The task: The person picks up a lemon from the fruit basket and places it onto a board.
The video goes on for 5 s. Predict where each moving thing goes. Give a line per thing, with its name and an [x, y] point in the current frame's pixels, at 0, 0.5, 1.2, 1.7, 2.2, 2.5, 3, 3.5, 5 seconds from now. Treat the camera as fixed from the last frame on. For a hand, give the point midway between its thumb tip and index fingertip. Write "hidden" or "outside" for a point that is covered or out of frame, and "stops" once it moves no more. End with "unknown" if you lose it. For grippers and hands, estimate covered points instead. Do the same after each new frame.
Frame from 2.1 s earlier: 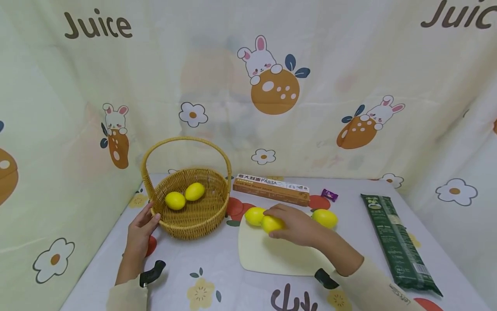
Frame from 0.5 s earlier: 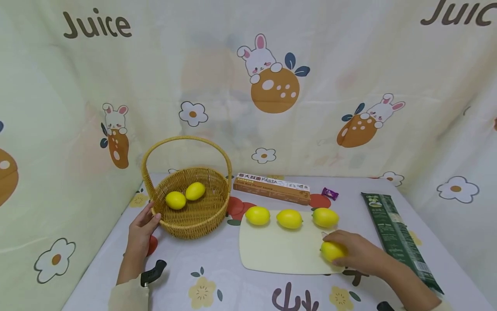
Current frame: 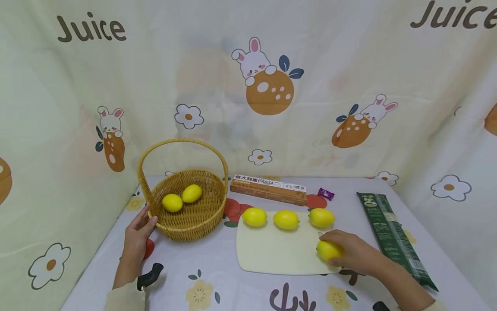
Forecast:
yellow lemon: [192, 194] [192, 194] [192, 194] [192, 194] [192, 194] [192, 194] [192, 194] [191, 193] [191, 207]
right hand: [327, 247] [327, 245] [306, 235] [267, 225] [227, 215] [216, 212] [204, 204] [198, 203] [199, 202]

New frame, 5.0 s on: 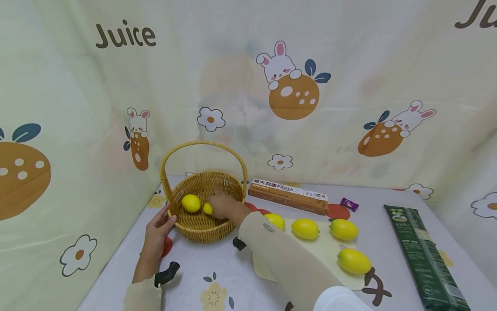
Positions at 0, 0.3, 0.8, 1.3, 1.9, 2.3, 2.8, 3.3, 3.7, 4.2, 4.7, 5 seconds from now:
yellow lemon: [209, 208] [207, 207] [208, 208] [216, 208] [230, 215] [243, 219] [260, 228] [277, 238] [289, 245] [304, 252] [307, 259] [307, 260]
right hand: [217, 204] [216, 204] [216, 207] [222, 209] [234, 212] [248, 217] [264, 225] [280, 234] [292, 240] [305, 247] [308, 254] [308, 256]

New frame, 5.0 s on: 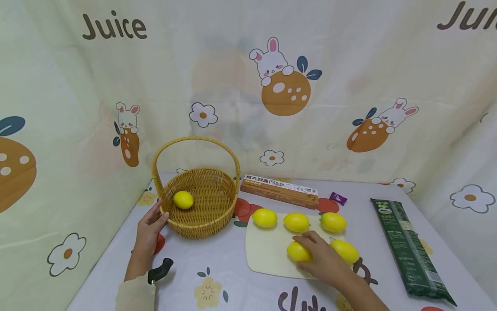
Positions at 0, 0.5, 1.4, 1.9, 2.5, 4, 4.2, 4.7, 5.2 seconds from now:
right hand: [300, 249] [301, 247] [296, 244] [269, 231] [235, 219] [193, 207] stops

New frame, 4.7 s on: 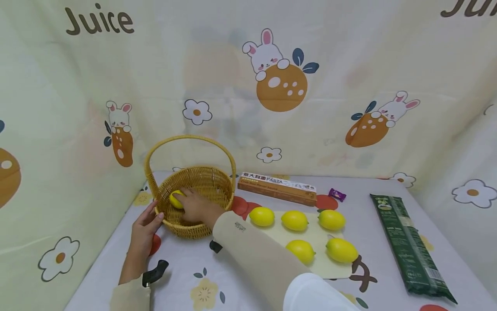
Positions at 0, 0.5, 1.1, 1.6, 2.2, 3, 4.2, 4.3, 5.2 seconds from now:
yellow lemon: [177, 200] [175, 200] [181, 208] [185, 211] [194, 205] [218, 207] [247, 246] [248, 248] [258, 251]
right hand: [187, 205] [188, 207] [190, 203] [193, 205] [204, 202] [228, 206] [254, 244] [256, 246] [265, 247]

